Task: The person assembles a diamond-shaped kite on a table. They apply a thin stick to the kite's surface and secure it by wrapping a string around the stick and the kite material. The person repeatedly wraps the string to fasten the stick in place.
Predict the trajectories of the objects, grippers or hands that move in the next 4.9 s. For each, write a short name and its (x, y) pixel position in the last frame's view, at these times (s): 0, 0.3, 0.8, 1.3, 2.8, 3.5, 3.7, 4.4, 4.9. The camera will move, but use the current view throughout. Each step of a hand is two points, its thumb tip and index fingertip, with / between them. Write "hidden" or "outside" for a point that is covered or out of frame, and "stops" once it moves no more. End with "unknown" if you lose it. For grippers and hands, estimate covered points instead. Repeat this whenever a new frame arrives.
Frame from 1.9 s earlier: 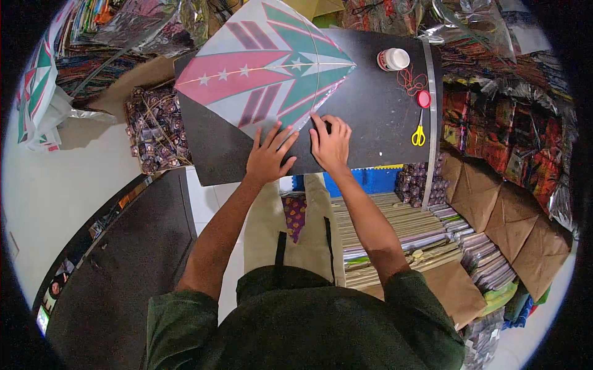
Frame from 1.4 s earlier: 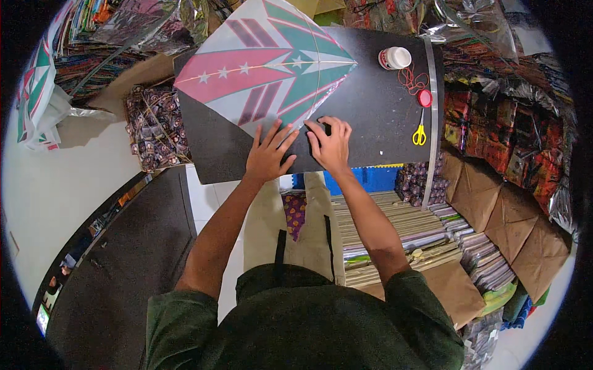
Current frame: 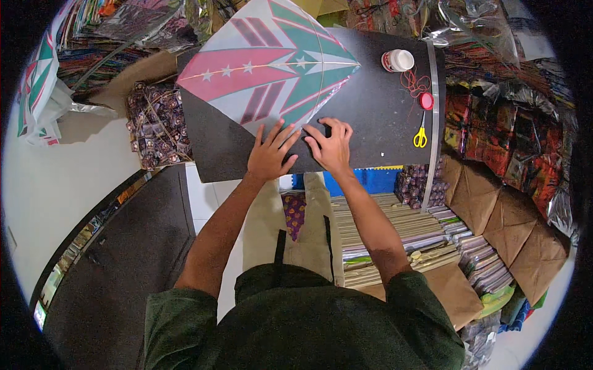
left hand: (295, 156)/(298, 131) (294, 156)/(298, 131) (295, 165)/(288, 135) (262, 187)/(263, 189) (257, 181)/(257, 178) (271, 207)/(273, 193) (276, 180)/(278, 156) (283, 172)/(281, 142) (283, 172)/(283, 143)
right hand: (306, 139)/(306, 127) (307, 137)/(309, 123) (313, 129)/(322, 115) (326, 125)/(338, 112) (354, 123)/(363, 113) (308, 146)/(319, 133) (307, 136)/(315, 124) (306, 135)/(306, 127) (306, 136)/(305, 128)

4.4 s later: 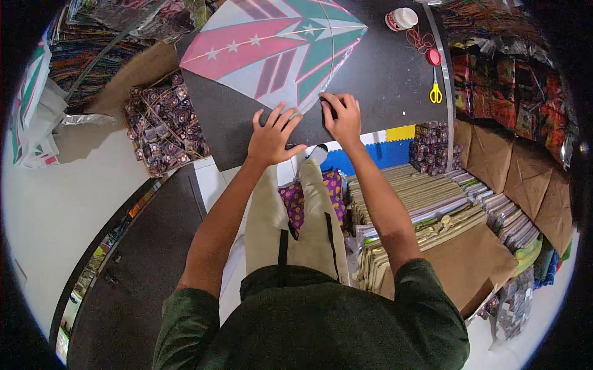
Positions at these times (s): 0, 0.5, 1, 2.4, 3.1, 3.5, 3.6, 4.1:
right hand: (323, 104)/(323, 95) (324, 106)/(321, 96) (324, 106)/(323, 97) (318, 113)/(318, 104) (313, 118)/(312, 107) stops

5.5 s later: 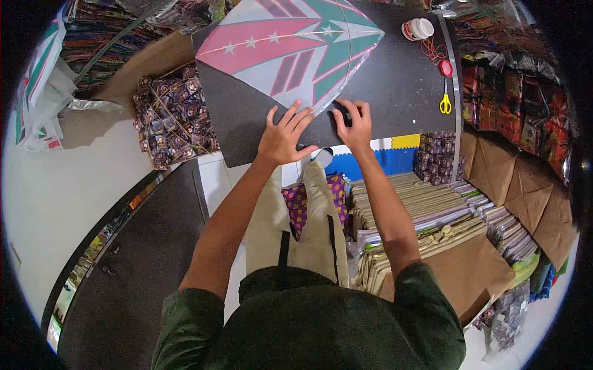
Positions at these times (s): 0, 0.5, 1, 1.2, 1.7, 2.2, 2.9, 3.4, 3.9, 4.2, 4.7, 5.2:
left hand: (316, 148)/(311, 116) (314, 149)/(311, 115) (316, 147)/(317, 115) (315, 147)/(315, 115) (312, 147)/(315, 115) (313, 146)/(314, 115) (314, 147)/(315, 116) (313, 147)/(315, 116) (314, 146)/(314, 116) (314, 147)/(311, 114) (313, 148)/(309, 116) (323, 99)/(315, 84)
right hand: (334, 111)/(341, 101) (320, 124)/(322, 111) (321, 124)/(325, 111) (320, 125)/(322, 113) (389, 58)/(401, 48) (416, 31)/(423, 27) (329, 122)/(331, 106) (327, 125)/(327, 110) (322, 128)/(323, 113) (325, 123)/(328, 107) (319, 128)/(322, 115) (319, 128)/(327, 114)

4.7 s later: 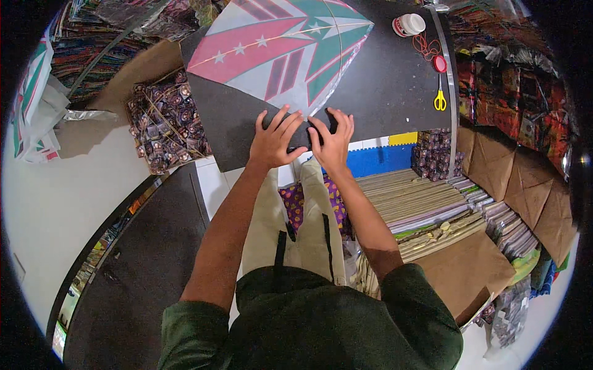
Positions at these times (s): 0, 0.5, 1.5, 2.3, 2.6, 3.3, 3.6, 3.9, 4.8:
left hand: (306, 150)/(301, 118) (314, 100)/(306, 85) (320, 101)/(310, 84) (322, 101)/(310, 83) (321, 102)/(311, 85) (326, 102)/(317, 86) (324, 102)/(315, 85) stops
right hand: (311, 129)/(313, 116) (311, 129)/(319, 116) (311, 127)/(315, 112) (310, 131)/(314, 122) (395, 54)/(412, 44) (415, 29)/(424, 26) (334, 117)/(338, 103) (314, 135)/(314, 121) (313, 134)/(314, 118)

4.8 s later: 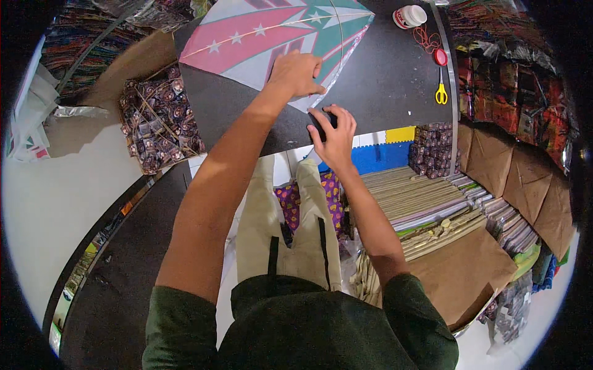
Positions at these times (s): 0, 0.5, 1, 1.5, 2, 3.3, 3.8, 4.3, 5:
pink, green and white diamond kite: (281, 26) (281, 26) (282, 26) (283, 26) (286, 25) (275, 22) (272, 21) (295, 22) (285, 28)
left hand: (321, 92)/(310, 75) (321, 92)/(309, 75) (319, 93)/(309, 76) (321, 93)/(309, 75) (320, 92)/(308, 75) (323, 95)/(313, 77) (323, 95)/(314, 78) (315, 81)/(295, 74) (267, 101)/(263, 102)
right hand: (310, 127)/(312, 111) (311, 126)/(314, 110) (309, 128)/(312, 111) (308, 128)/(311, 112) (314, 119)/(321, 104) (406, 16)/(416, 16) (400, 43)/(425, 35) (401, 158)/(403, 160) (424, 100)/(414, 108)

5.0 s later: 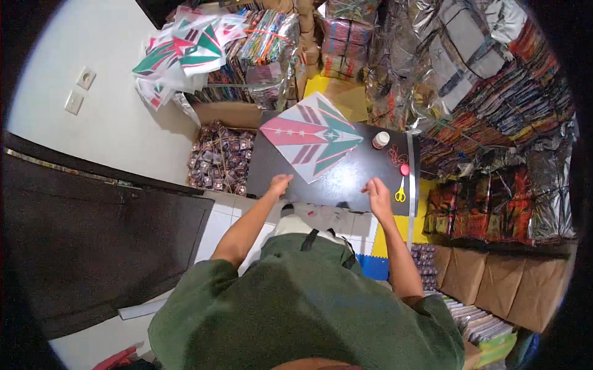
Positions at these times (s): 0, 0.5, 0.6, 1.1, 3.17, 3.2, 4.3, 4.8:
left hand: (294, 177)/(291, 179) (299, 158)/(291, 159) (303, 162)/(294, 162) (298, 161)/(291, 159) (296, 193)/(298, 194) (295, 194)/(297, 195) (295, 158)/(293, 159) (306, 166)/(308, 169)
right hand: (371, 183)/(368, 190) (347, 189)/(346, 194) (349, 194)/(347, 196) (343, 212)/(339, 215) (364, 211)/(367, 216) (363, 211)/(366, 216) (344, 209)/(344, 211) (336, 220)/(329, 225)

